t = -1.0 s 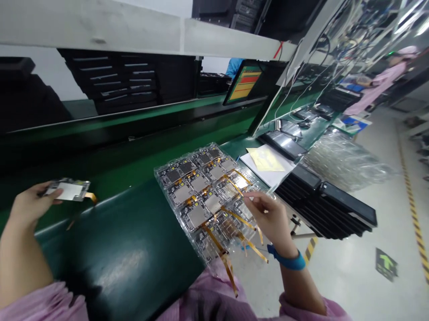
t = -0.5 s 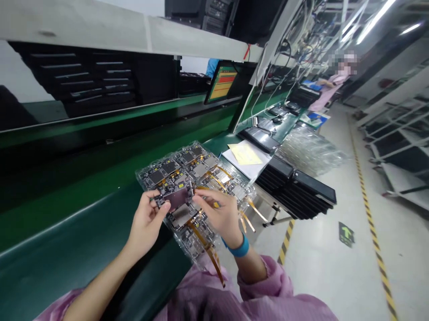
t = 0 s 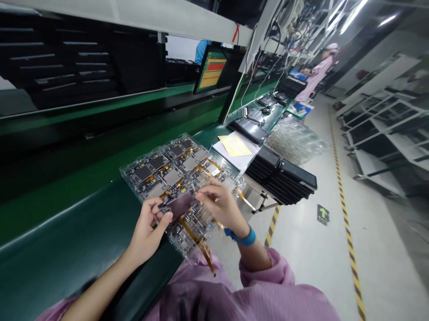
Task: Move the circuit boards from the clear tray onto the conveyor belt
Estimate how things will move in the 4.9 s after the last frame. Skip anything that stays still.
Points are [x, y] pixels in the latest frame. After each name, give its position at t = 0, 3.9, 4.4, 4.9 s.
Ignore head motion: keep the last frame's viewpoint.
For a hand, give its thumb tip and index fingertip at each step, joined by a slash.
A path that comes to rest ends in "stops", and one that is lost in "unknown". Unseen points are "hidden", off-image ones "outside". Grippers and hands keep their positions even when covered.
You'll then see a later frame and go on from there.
circuit board with orange ribbon: [180, 204] [216, 165] stops
left hand: [169, 212]/[162, 202] [142, 193]/[140, 191] stops
right hand: [201, 187]/[201, 195] [227, 158]/[230, 164] [227, 162]/[228, 166] unknown

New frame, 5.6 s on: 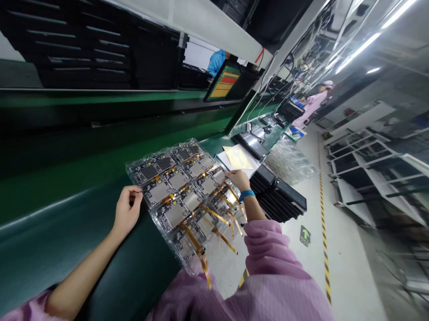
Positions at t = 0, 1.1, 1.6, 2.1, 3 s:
circuit board with orange ribbon: hidden outside outside [33, 148] [202, 232]
left hand: [141, 192]/[140, 191] outside outside [32, 156]/[29, 152] [177, 238]/[171, 236]

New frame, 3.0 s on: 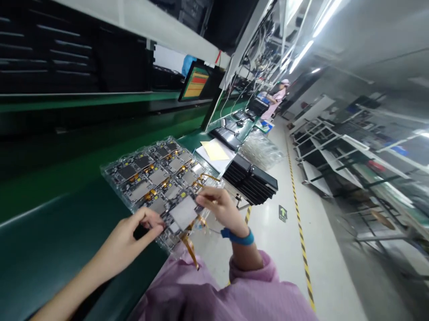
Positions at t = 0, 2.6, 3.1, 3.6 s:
circuit board with orange ribbon: hidden outside outside [104, 232]
left hand: [160, 225]/[155, 225] outside unknown

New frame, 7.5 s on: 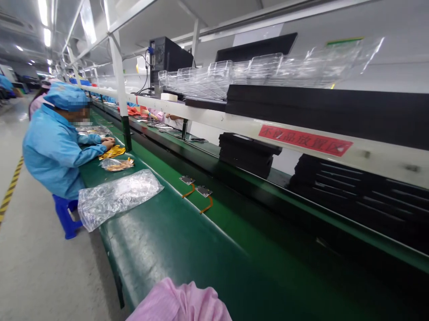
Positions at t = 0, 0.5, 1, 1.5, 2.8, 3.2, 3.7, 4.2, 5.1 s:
circuit board with orange ribbon: [204, 191] hidden hidden hidden [235, 220] [240, 228] [351, 299] hidden hidden
left hand: [283, 283]/[290, 281] outside outside outside [234, 225]/[221, 207] [243, 229]/[224, 211] [340, 300]/[329, 288] unknown

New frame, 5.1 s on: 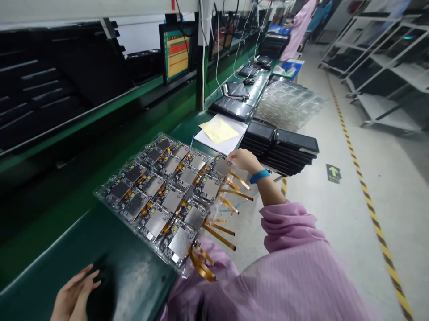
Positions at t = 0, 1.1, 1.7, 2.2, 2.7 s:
left hand: [95, 274]/[89, 273] [98, 277]/[89, 282] [98, 279]/[90, 285] [110, 264]/[107, 261] [206, 170]/[206, 167]
right hand: [230, 158]/[228, 160] [230, 159]/[226, 160] [228, 163]/[226, 166] [230, 162]/[228, 165] [232, 165]/[230, 169]

